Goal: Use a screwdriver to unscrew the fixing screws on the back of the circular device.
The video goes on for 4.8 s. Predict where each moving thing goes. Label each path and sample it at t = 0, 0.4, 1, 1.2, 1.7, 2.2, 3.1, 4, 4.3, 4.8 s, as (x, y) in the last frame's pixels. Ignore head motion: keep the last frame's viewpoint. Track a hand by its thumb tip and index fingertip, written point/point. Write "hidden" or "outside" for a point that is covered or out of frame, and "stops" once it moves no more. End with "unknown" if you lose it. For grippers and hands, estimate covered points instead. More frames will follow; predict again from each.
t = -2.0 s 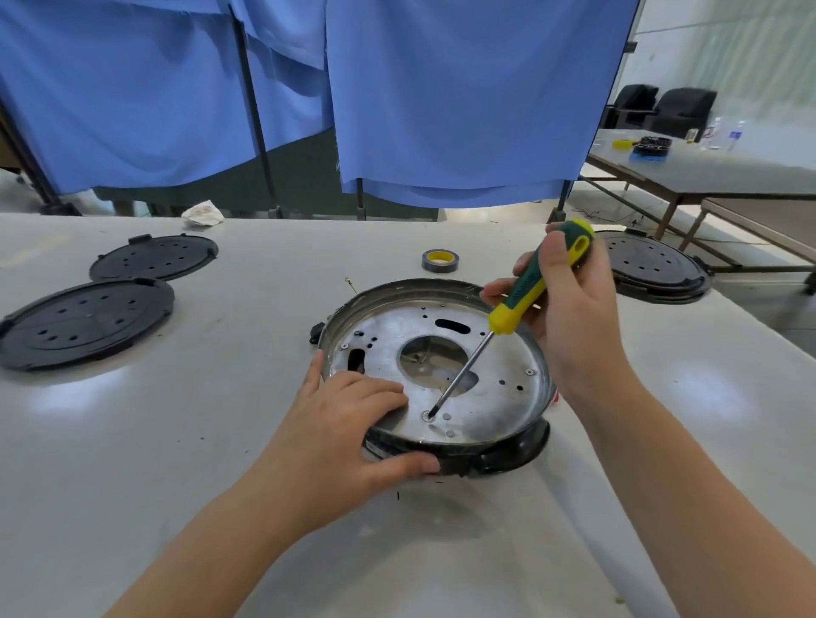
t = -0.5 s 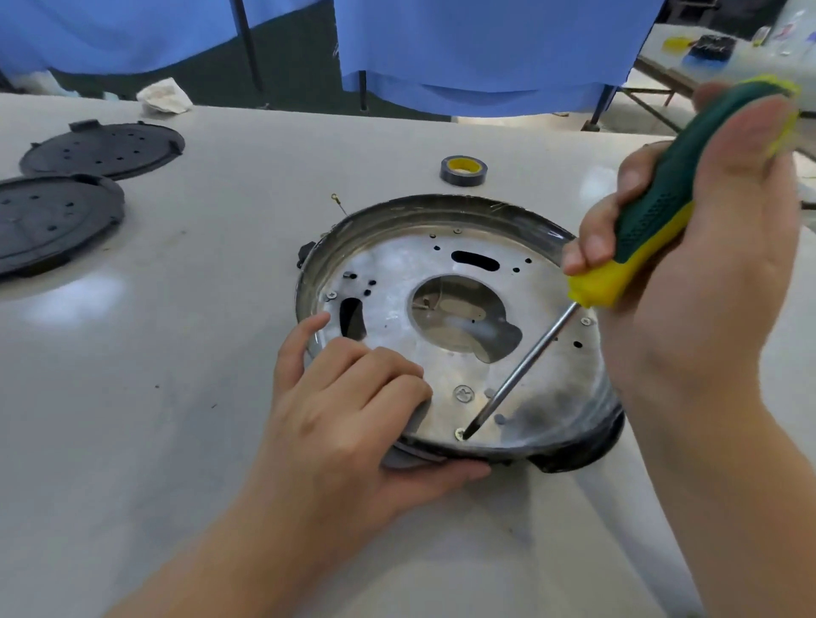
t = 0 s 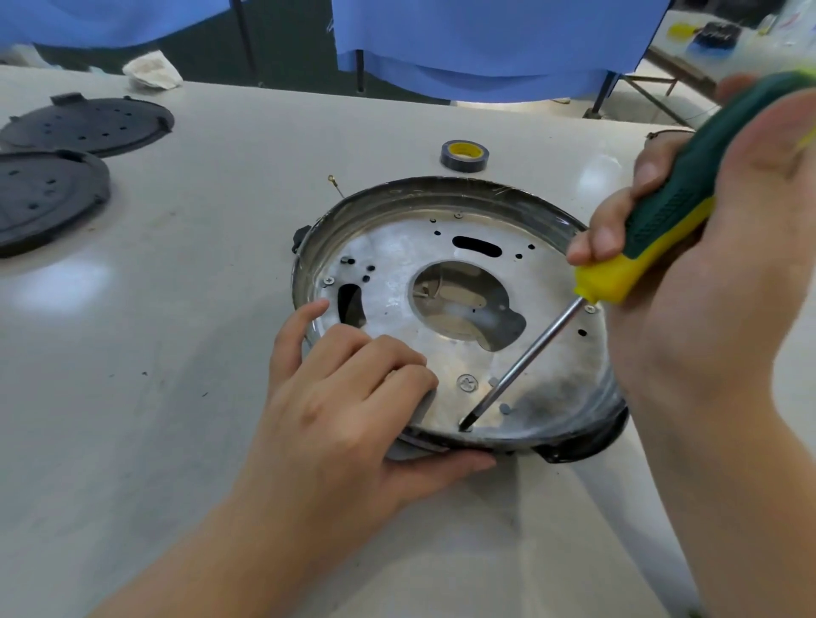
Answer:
green and yellow screwdriver: hidden hidden (600, 245) (599, 240) (581, 242) (578, 236) (564, 253) (567, 253) (585, 248) (582, 255)
round black device with metal plate: hidden hidden (461, 320) (461, 320) (466, 322) (478, 330) (491, 344) stops

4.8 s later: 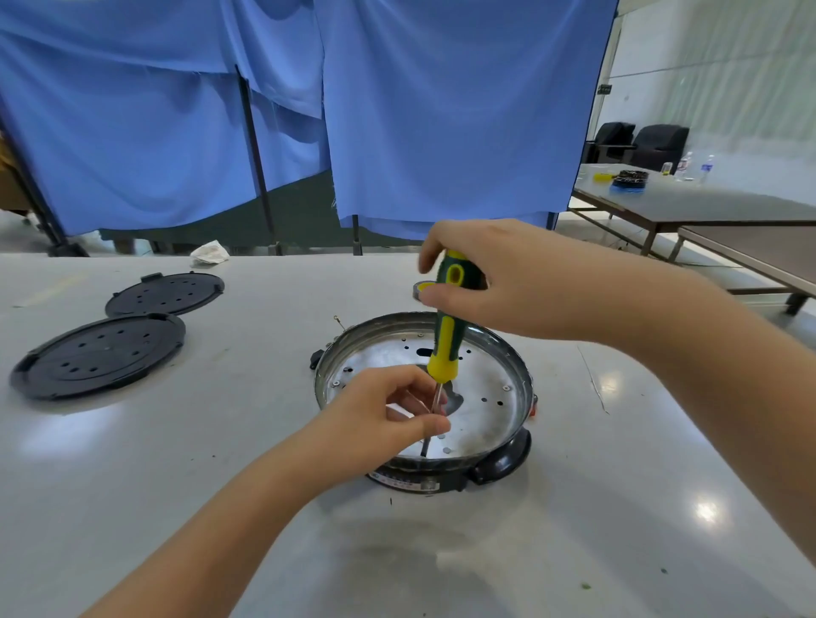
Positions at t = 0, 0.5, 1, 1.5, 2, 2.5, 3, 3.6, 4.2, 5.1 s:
green and yellow screwdriver: (446, 349) (441, 350) (434, 345) (433, 345) (431, 345) (433, 345) (437, 347) (431, 346) (436, 345) (427, 345)
left hand: (448, 420)/(448, 405) (455, 428)/(435, 416) (457, 429)/(426, 420) (454, 428)/(431, 421) (454, 430)/(426, 420) (455, 432)/(430, 422) (443, 436)/(432, 425) (448, 438)/(430, 430) (457, 440)/(436, 430) (440, 428)/(435, 416)
right hand: (417, 287)/(424, 276) (401, 272)/(451, 264) (390, 285)/(435, 263) (393, 294)/(411, 256) (398, 296)/(410, 257) (388, 316)/(399, 267) (428, 311)/(404, 267) (395, 332)/(412, 288) (393, 325)/(415, 295) (418, 348)/(400, 291)

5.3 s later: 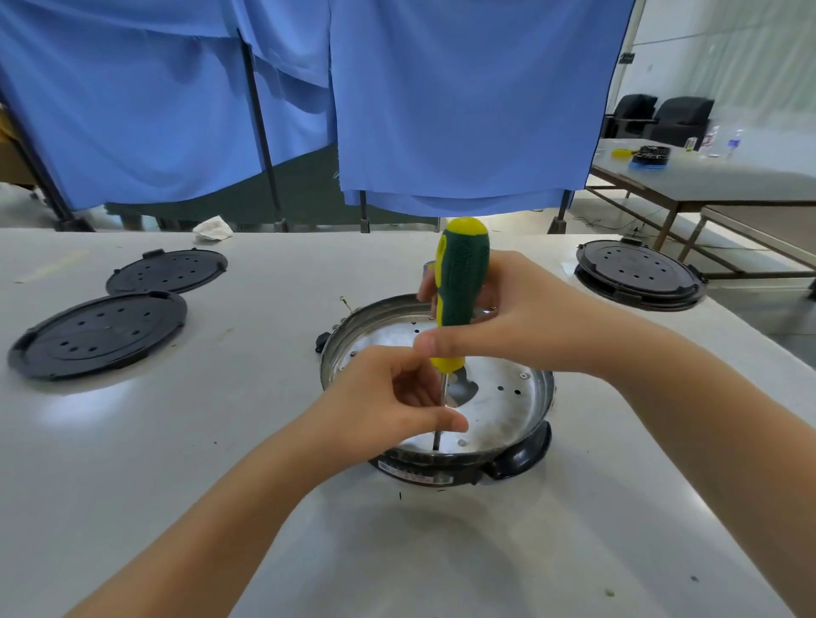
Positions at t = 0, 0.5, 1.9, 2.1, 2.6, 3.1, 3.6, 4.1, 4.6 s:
green and yellow screwdriver: (451, 325) (450, 323) (447, 320) (440, 321) (393, 283) (391, 294) stops
long silver screw: hidden hidden hidden hidden (435, 450) hidden hidden hidden (433, 432)
left hand: (469, 425)/(443, 402) (457, 410)/(451, 394) (449, 399)/(465, 387) (451, 408)/(446, 394) (421, 353)/(422, 344) (415, 355)/(417, 347) stops
right hand: (410, 344)/(420, 305) (431, 345)/(409, 275) (445, 333)/(410, 256) (444, 344)/(401, 274) (442, 411)/(435, 404) (423, 449)/(421, 447) (426, 438)/(437, 446) (429, 437)/(423, 448) (434, 422)/(425, 420)

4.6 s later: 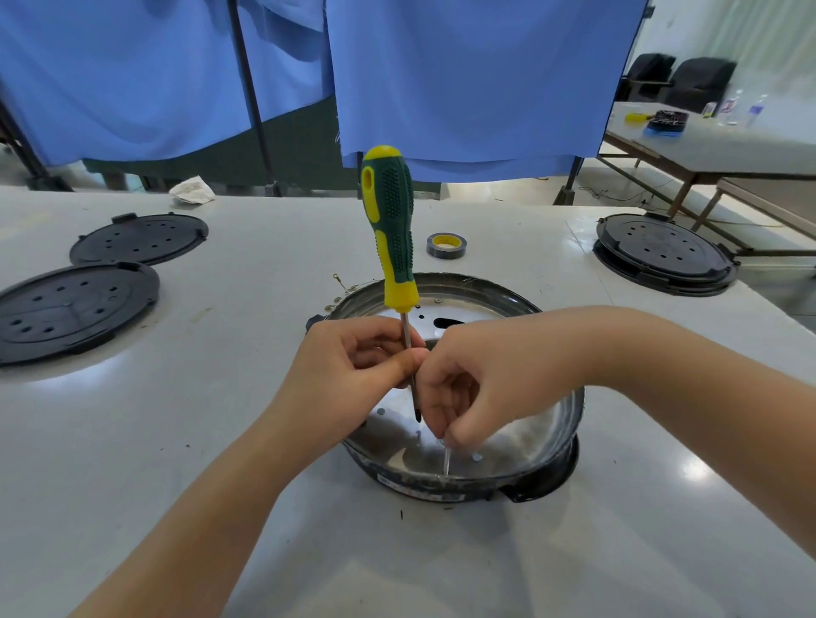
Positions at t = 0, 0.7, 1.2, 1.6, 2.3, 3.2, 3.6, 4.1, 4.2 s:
green and yellow screwdriver: (399, 280) (412, 282) (438, 275) (482, 290) (551, 295) (686, 217) (559, 299) (548, 288) (536, 281)
long silver screw: (447, 460) (545, 325) (608, 384) (593, 389) stops
left hand: (421, 355)/(431, 345) (428, 351)/(440, 341) (438, 340)/(452, 327) (477, 361)/(485, 349) (326, 346)/(329, 320) (335, 392)/(339, 369) (328, 344)/(316, 315) (324, 369)/(324, 298) (327, 370)/(312, 297)
right hand: (445, 438)/(435, 438) (532, 309)/(527, 310) (575, 368)/(589, 367) (511, 296)/(507, 224) (491, 265)/(520, 256) (638, 164)/(650, 179) (538, 332)/(561, 319) (550, 323)/(554, 308) (534, 311)/(541, 297)

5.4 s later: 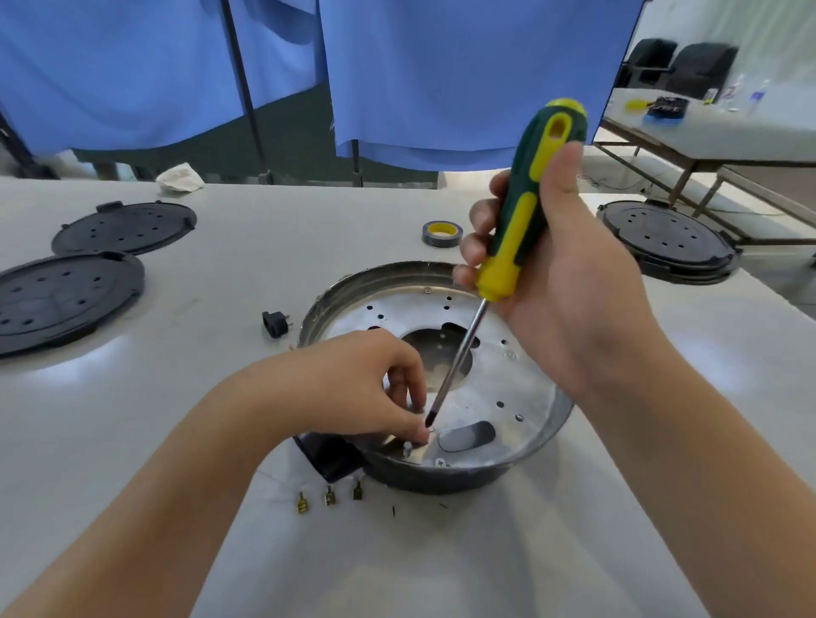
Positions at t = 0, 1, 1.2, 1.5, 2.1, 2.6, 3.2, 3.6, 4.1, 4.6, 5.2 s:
green and yellow screwdriver: (505, 261) (498, 302) (494, 300) (454, 298) (454, 299) (475, 291) (476, 308) (460, 309) stops
left hand: (441, 432)/(425, 409) (439, 429)/(433, 400) (439, 430)/(433, 403) (446, 430)/(442, 407) (444, 433)/(445, 404) (447, 429)/(451, 418) (449, 425)/(467, 430) (471, 439)/(456, 425) (463, 434)/(464, 417) (459, 419)/(456, 415) (457, 407)/(478, 398)
right hand: (558, 144)/(488, 195) (539, 208)/(471, 245) (535, 207)/(460, 247) (482, 207)/(405, 274) (367, 311)/(433, 309) (382, 328)/(439, 315) (464, 281)/(483, 213) (489, 245)/(443, 207) (481, 255)/(445, 213) (452, 268)/(423, 221) (487, 247)/(444, 164)

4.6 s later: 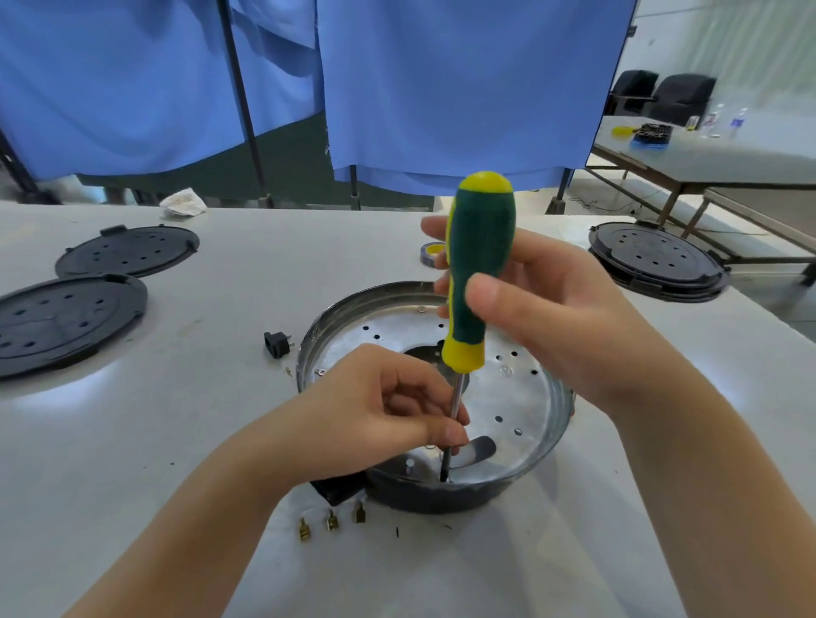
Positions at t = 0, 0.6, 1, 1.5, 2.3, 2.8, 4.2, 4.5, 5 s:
green and yellow screwdriver: (468, 326) (465, 324) (482, 328) (498, 337) (484, 328) (471, 325) (468, 324) stops
left hand: (462, 436)/(460, 432) (461, 424)/(481, 415) (496, 432)/(466, 416) (472, 436)/(473, 420) (470, 428)/(470, 408) (480, 435)/(456, 411) (485, 448)/(457, 422) (469, 437)/(465, 422) (480, 438)/(461, 416)
right hand: (455, 287)/(426, 242) (487, 266)/(444, 189) (461, 284)/(455, 189) (449, 301)/(450, 205) (448, 329)/(445, 251) (436, 349)/(436, 262) (436, 355)/(424, 270) (446, 363)/(418, 288) (436, 360)/(422, 275)

